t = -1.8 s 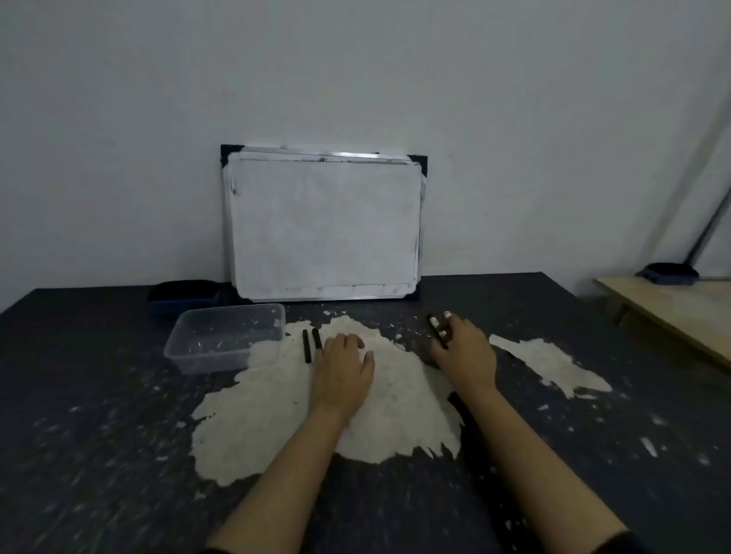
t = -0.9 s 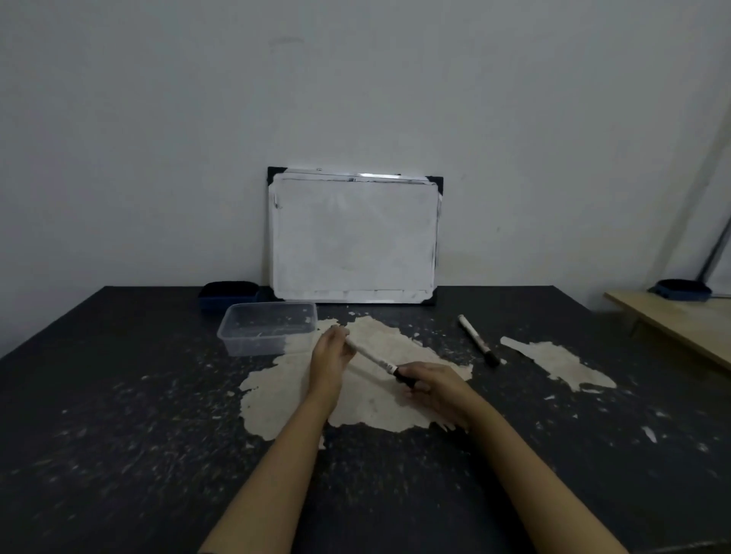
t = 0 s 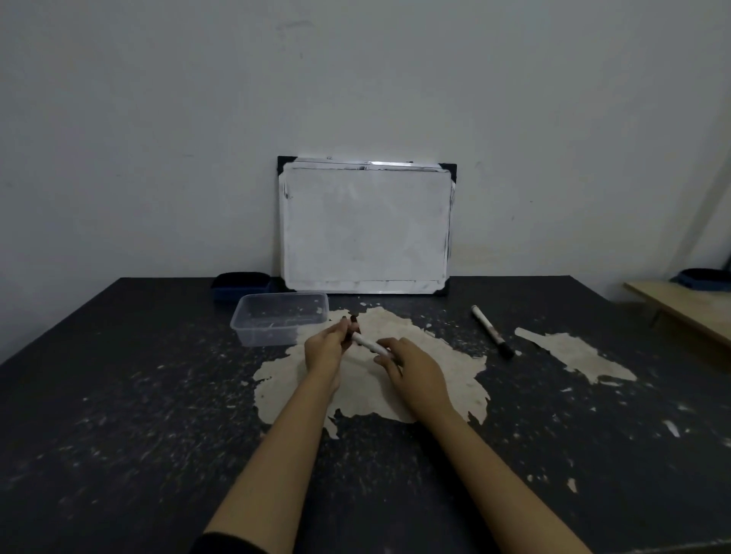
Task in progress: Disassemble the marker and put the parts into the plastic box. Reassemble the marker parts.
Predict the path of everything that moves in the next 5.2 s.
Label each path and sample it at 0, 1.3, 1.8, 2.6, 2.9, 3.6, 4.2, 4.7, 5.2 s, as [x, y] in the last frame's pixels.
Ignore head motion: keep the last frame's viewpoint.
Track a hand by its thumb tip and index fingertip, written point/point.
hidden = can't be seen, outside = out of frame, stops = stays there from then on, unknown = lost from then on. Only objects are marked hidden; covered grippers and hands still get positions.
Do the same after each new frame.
white marker with black cap: [376, 347] [374, 311] [406, 306] [394, 328] [379, 320] [317, 348] [310, 355] [309, 333] [315, 336]
black ink cartridge: [346, 330] [346, 330] [346, 330] [346, 330] [346, 330] [346, 330] [341, 329] [344, 305] [348, 310]
black ink cartridge: hidden hidden [364, 343] [323, 328] [309, 323] stops
small black marker end plug: [352, 331] [356, 365] stops
left hand: [346, 322]/[352, 325] [347, 322]/[368, 329] [359, 352]/[372, 359] [313, 298]/[303, 313] [307, 302]/[314, 317] [303, 323]/[320, 330] [310, 333]/[318, 334] [315, 332]/[308, 321] [320, 332]/[316, 325]
right hand: [379, 352]/[377, 343] [374, 292]/[378, 309] [417, 281]/[408, 308] [406, 310]/[392, 322] [392, 312]/[380, 319] [353, 327]/[353, 332] [347, 333]/[356, 332] [366, 301]/[360, 298] [363, 299]/[360, 300]

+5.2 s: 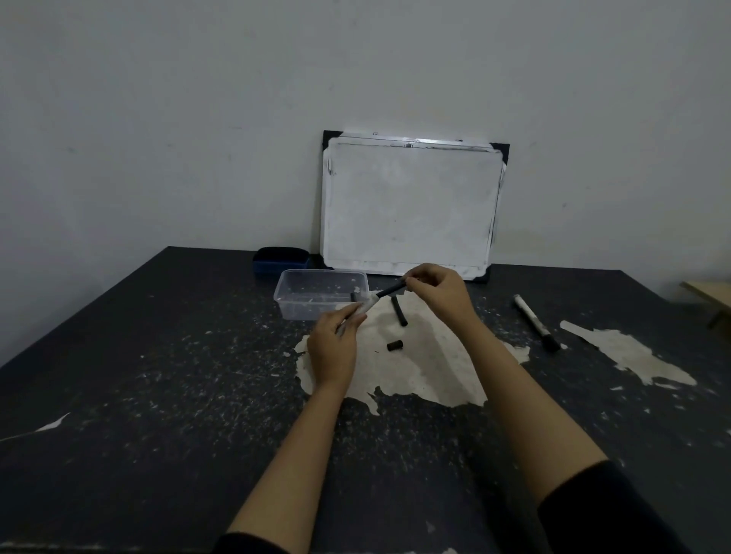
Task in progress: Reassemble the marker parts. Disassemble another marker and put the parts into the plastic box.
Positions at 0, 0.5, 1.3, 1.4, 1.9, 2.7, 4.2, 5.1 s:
white marker with black cap: [356, 314] [359, 315] [364, 313] [364, 313] [364, 315] [350, 312] [519, 319] [520, 322]
white marker with black cap: [537, 323] [537, 323] [537, 323] [537, 323] [537, 323] [537, 323] [538, 316] [453, 299]
small black marker end plug: [395, 345] [395, 345] [389, 297] [387, 296] [386, 298] [368, 291] hidden hidden
left hand: [362, 310]/[358, 303] [365, 310]/[362, 303] [366, 311]/[364, 304] [366, 312]/[364, 304] [364, 314]/[364, 304] [348, 313]/[345, 303] [528, 312]/[507, 319] [431, 257]/[442, 261]
right hand: [407, 280]/[404, 281] [395, 303]/[394, 303] [394, 298]/[395, 290] [393, 299]/[391, 292] [391, 298]/[386, 293] [370, 293]/[372, 288] [545, 327]/[544, 323] [463, 307]/[442, 310]

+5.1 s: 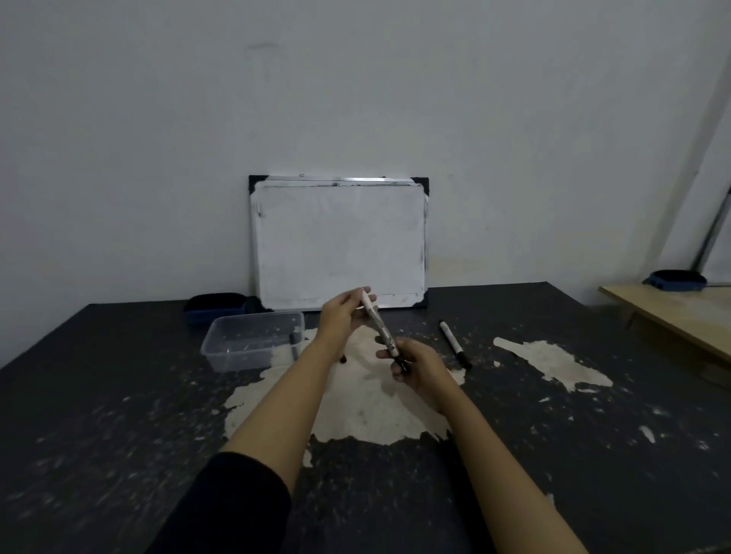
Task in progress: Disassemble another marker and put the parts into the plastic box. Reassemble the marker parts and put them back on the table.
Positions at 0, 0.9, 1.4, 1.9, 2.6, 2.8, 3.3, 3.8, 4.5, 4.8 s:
white marker with black cap: [384, 331] [313, 354] [345, 362] [345, 357] [345, 326] [362, 332] [363, 332] [354, 339] [302, 346] [274, 356]
black ink cartridge: hidden hidden hidden hidden [322, 366] [327, 375] [285, 324] [294, 342] hidden hidden
small white and black marker end plug: hidden [302, 332] [301, 340] hidden hidden hidden [314, 384] stops
left hand: [360, 292]/[372, 294] [299, 321]/[308, 324] [308, 340]/[305, 344] [327, 362]/[321, 362] [321, 359]/[336, 363] [322, 375]/[336, 383] [286, 330]/[288, 334] [289, 322]/[280, 341] [301, 324]/[305, 336] [275, 328]/[282, 338]
right hand: [394, 339]/[375, 344] [330, 360]/[330, 368] [355, 365]/[355, 359] [362, 352]/[362, 348] [356, 289]/[356, 308] [376, 295]/[375, 322] [380, 321]/[374, 332] [374, 328]/[368, 339] [324, 345]/[322, 345] [339, 348]/[348, 348]

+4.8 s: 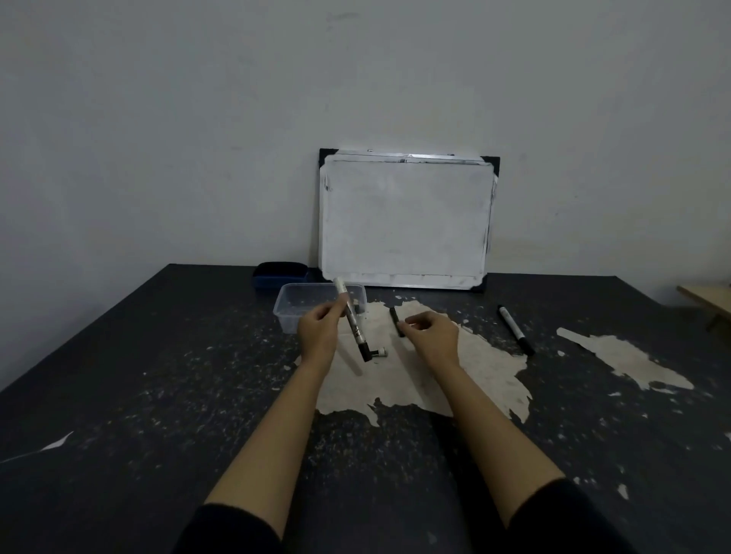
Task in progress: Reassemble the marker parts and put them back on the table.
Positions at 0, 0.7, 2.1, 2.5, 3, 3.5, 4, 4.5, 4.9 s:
white marker with black cap: [353, 320] [352, 307] [345, 322] [355, 316] [364, 316] [366, 316] [367, 310] [386, 300] [435, 326]
black ink cartridge: [396, 321] [388, 287] hidden hidden hidden hidden hidden hidden hidden
small white and black marker end plug: [378, 353] [378, 353] [376, 354] [393, 289] [383, 300] [383, 301] [385, 290] [395, 278] hidden
left hand: [346, 296]/[351, 306] [356, 301]/[360, 299] [341, 307]/[357, 311] [351, 308]/[365, 313] [361, 312]/[374, 318] [368, 314]/[375, 313] [370, 306]/[372, 302] [383, 297]/[387, 301] [437, 323]/[443, 329]
right hand: [401, 322]/[408, 323] [410, 298]/[406, 292] [375, 354]/[373, 342] [400, 290]/[397, 283] [393, 293]/[384, 287] [388, 295]/[382, 288] [388, 287]/[388, 286] [398, 274]/[400, 280] [455, 277]/[453, 275]

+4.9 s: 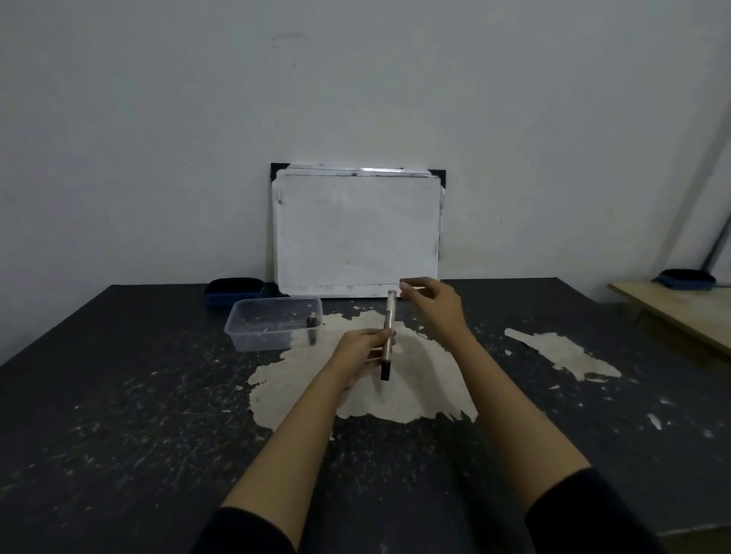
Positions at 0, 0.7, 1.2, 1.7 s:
white marker with black cap: [388, 335] [447, 331] [457, 330] [457, 331]
left hand: [391, 331]/[397, 337] [459, 328]/[445, 338] [459, 323]/[456, 335] [432, 321]/[433, 326]
right hand: [405, 286]/[404, 283] [474, 340]/[476, 335] [473, 337]/[476, 331] [481, 333]/[482, 334]

